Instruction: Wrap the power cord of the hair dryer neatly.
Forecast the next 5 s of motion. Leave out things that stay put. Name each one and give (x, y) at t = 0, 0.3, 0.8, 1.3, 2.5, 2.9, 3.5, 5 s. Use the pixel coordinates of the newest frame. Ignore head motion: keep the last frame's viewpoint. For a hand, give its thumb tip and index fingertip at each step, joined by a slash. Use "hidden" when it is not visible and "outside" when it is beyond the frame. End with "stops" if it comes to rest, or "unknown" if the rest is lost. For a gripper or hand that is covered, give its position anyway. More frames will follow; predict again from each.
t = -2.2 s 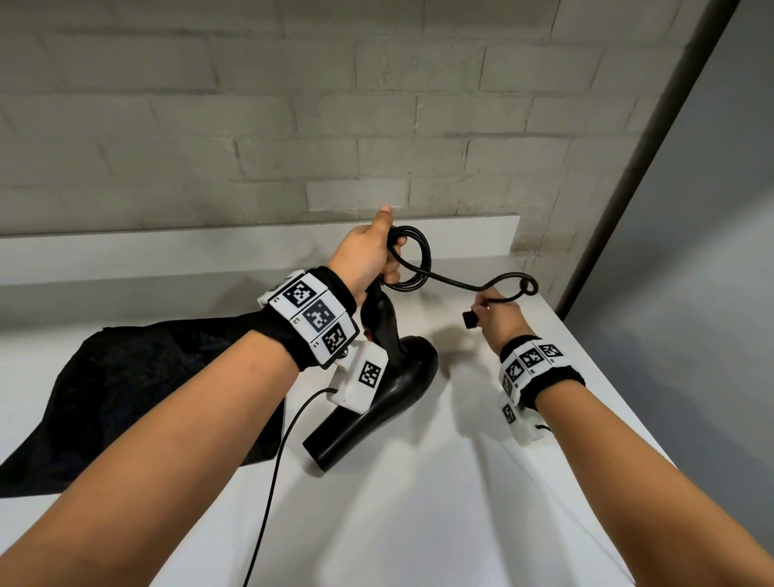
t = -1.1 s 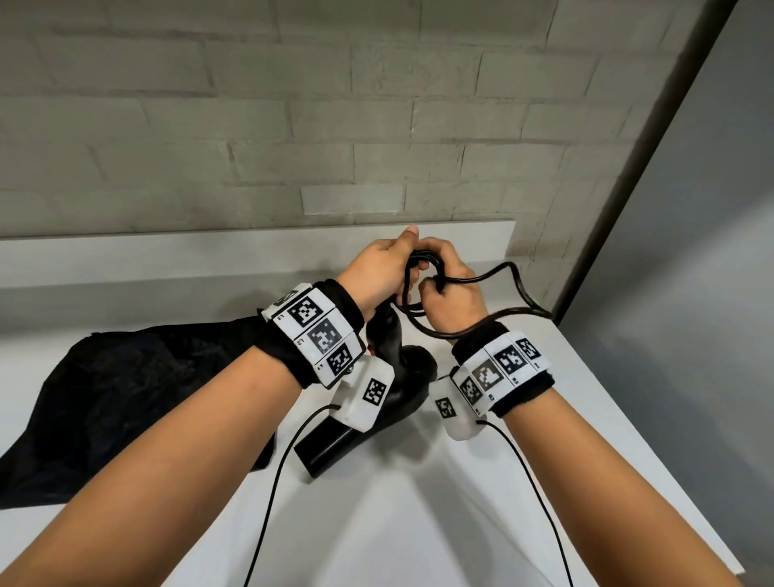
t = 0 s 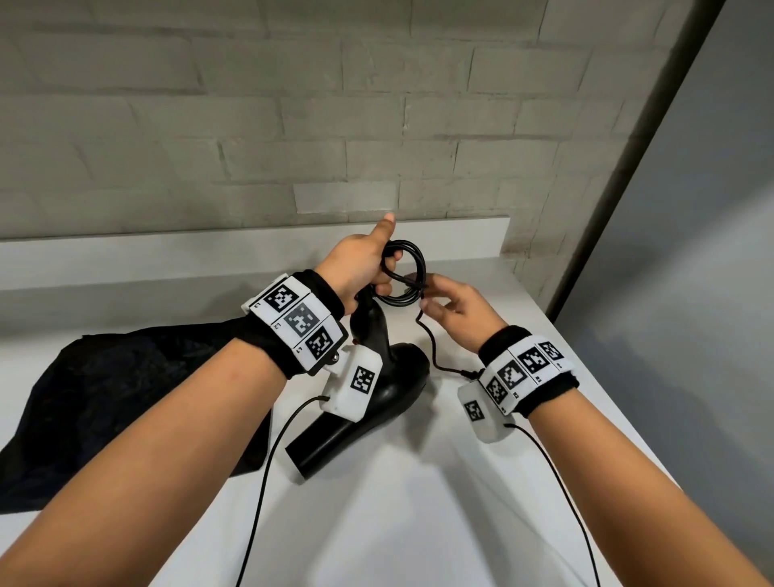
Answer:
left hand: (395, 208)/(400, 254) (391, 210)/(393, 256) (410, 248)/(398, 255) (415, 238)/(414, 255) (403, 222)/(401, 261) (385, 229)/(372, 247) (391, 223)/(386, 247) (391, 224)/(399, 260)
right hand: (419, 299)/(405, 279) (440, 302)/(429, 309) (417, 316)/(405, 299) (418, 258)/(406, 270) (402, 271)/(392, 265) (419, 288)/(424, 258) (503, 394)/(492, 395) (426, 296)/(420, 297)

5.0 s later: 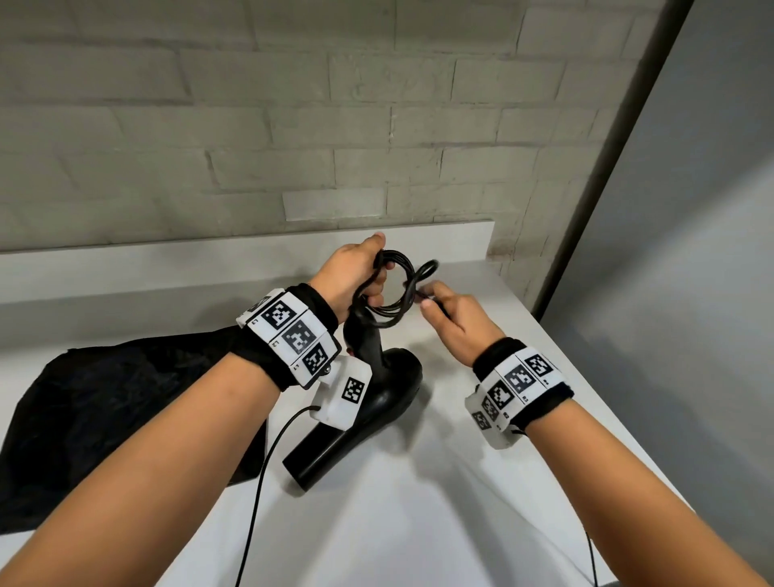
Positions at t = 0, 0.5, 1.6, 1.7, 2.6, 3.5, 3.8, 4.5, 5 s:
black power cord with plug: (394, 287) (404, 289) (414, 297) (416, 300) (393, 283) (394, 278) (394, 271) (397, 278) (408, 289)
left hand: (384, 230)/(392, 265) (404, 235)/(391, 267) (420, 259)/(424, 274) (427, 261)/(432, 282) (400, 232)/(375, 257) (380, 241)/(371, 254) (373, 239)/(373, 256) (379, 239)/(380, 258) (399, 247)/(402, 267)
right hand: (419, 299)/(412, 300) (478, 368)/(478, 368) (459, 227)/(444, 233) (462, 209)/(447, 213) (400, 309)/(390, 305) (484, 350)/(467, 357) (473, 280)/(463, 276) (418, 278)/(401, 282) (397, 278)/(398, 244)

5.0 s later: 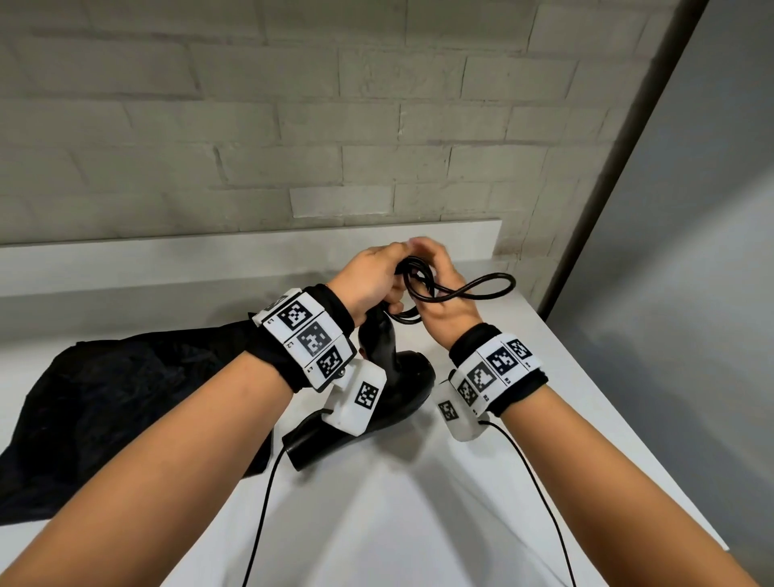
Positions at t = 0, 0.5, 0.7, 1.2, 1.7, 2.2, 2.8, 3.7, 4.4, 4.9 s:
black power cord with plug: (417, 287) (410, 283) (411, 287) (402, 286) (408, 294) (408, 290) (399, 287) (399, 281) (401, 276) (407, 282)
left hand: (408, 245)/(412, 265) (399, 237)/(401, 267) (406, 241)/(411, 272) (408, 252)/(395, 261) (416, 257)/(400, 263) (415, 240)/(411, 270) (410, 240)/(394, 263) (398, 237)/(381, 256) (391, 231)/(390, 263) (395, 233)/(389, 260)
right hand: (406, 276)/(407, 242) (427, 314)/(428, 327) (441, 317)/(434, 324) (436, 341)/(430, 335) (427, 285)/(423, 301) (428, 221)/(420, 242) (409, 286)/(401, 283) (469, 340)/(466, 335) (405, 287)/(410, 281) (401, 285)/(406, 272)

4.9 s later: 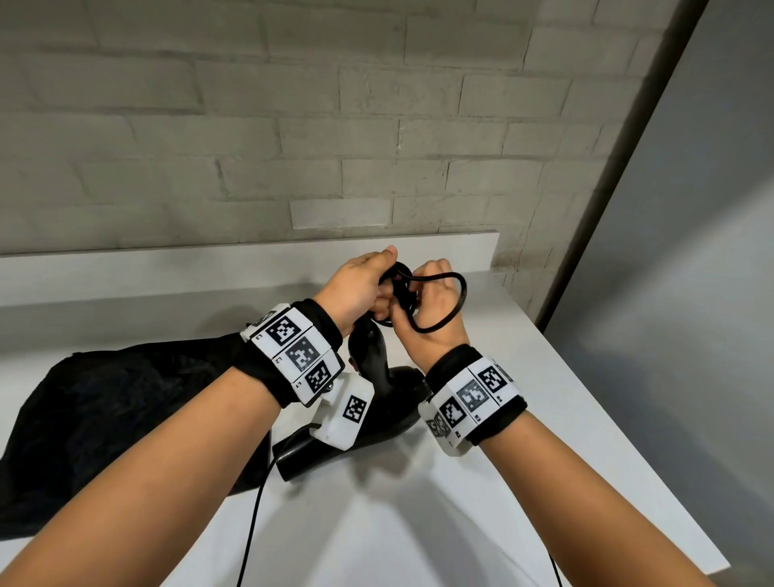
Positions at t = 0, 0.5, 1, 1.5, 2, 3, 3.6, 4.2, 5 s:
black power cord with plug: (406, 294) (408, 295) (406, 299) (407, 300) (406, 305) (409, 310) (403, 299) (391, 293) (395, 292)
left hand: (394, 246)/(388, 273) (400, 248)/(396, 278) (402, 248)/(406, 281) (400, 249)/(399, 282) (415, 259)/(394, 280) (413, 269)/(409, 289) (402, 248)/(407, 282) (398, 243)/(386, 276) (395, 250)/(384, 271)
right hand: (400, 297)/(405, 284) (395, 308)/(386, 282) (411, 314)/(394, 293) (457, 308)/(442, 293) (467, 379)/(472, 385) (424, 286)/(416, 302) (418, 241)/(415, 253) (403, 305)/(388, 266) (457, 333)/(451, 336)

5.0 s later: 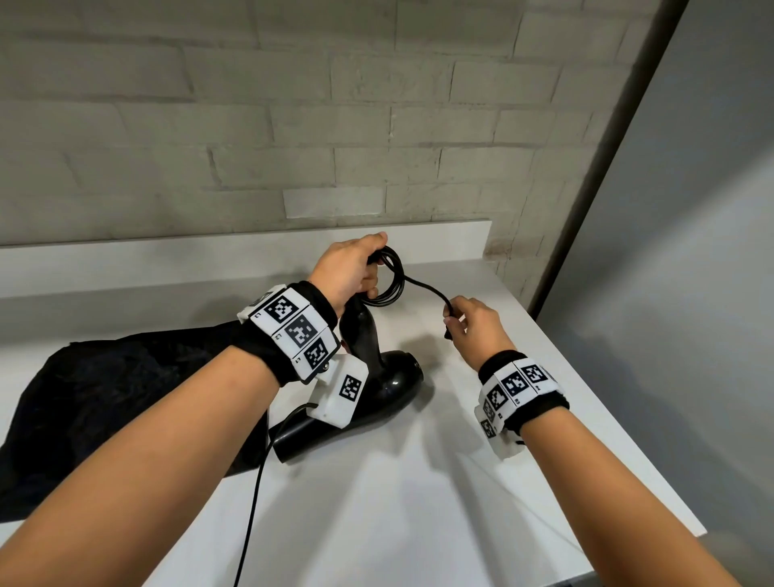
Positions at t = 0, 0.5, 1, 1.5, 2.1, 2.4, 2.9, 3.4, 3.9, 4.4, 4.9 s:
left hand: (386, 236)/(376, 256) (378, 229)/(385, 260) (381, 226)/(387, 253) (386, 227)/(390, 253) (391, 232)/(395, 257) (375, 222)/(379, 254) (393, 257)/(378, 259) (387, 241)/(376, 257) (388, 244)/(395, 270) (368, 227)/(377, 259) (383, 240)/(372, 255)
right hand: (449, 318)/(443, 320) (429, 247)/(437, 248) (391, 281)/(393, 279) (384, 271)/(398, 266) (383, 281)/(371, 265) (411, 311)/(414, 324) (414, 324)/(407, 326) (404, 278)/(405, 297) (402, 223)/(393, 239) (396, 279)/(388, 240) (404, 282)/(391, 252)

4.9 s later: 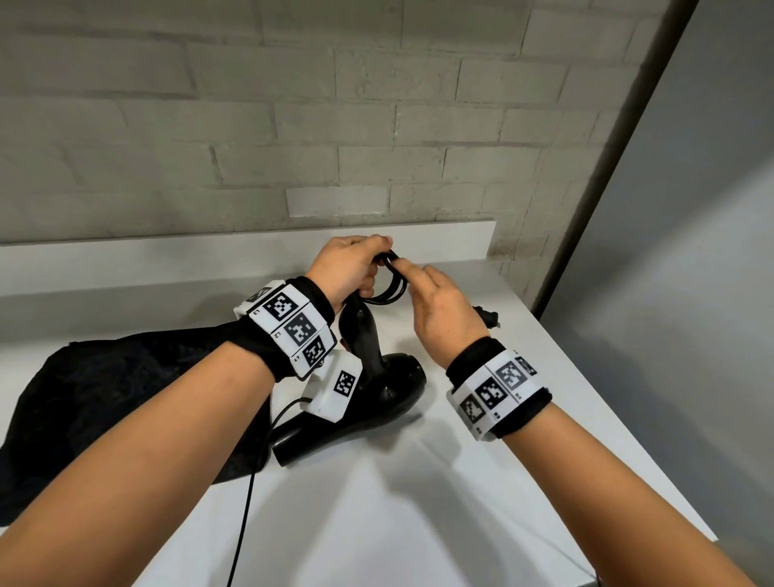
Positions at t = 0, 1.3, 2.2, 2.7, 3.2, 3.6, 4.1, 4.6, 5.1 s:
black power cord with plug: (388, 277) (388, 272) (399, 282) (394, 281) (399, 285) (402, 288) (395, 281) (384, 269) (385, 269)
left hand: (390, 240)/(378, 255) (376, 228)/(388, 262) (403, 242)/(401, 269) (402, 263)/(384, 265) (410, 249)/(391, 268) (406, 260)/(396, 272) (389, 238)/(395, 261) (367, 232)/(371, 243) (370, 234)/(386, 247)
right hand: (411, 284)/(397, 253) (401, 276)/(401, 279) (394, 284)/(380, 263) (428, 310)/(428, 325) (412, 293)/(414, 311) (421, 224)/(424, 237) (407, 239)/(406, 255) (423, 294)/(405, 289) (396, 263)/(390, 251)

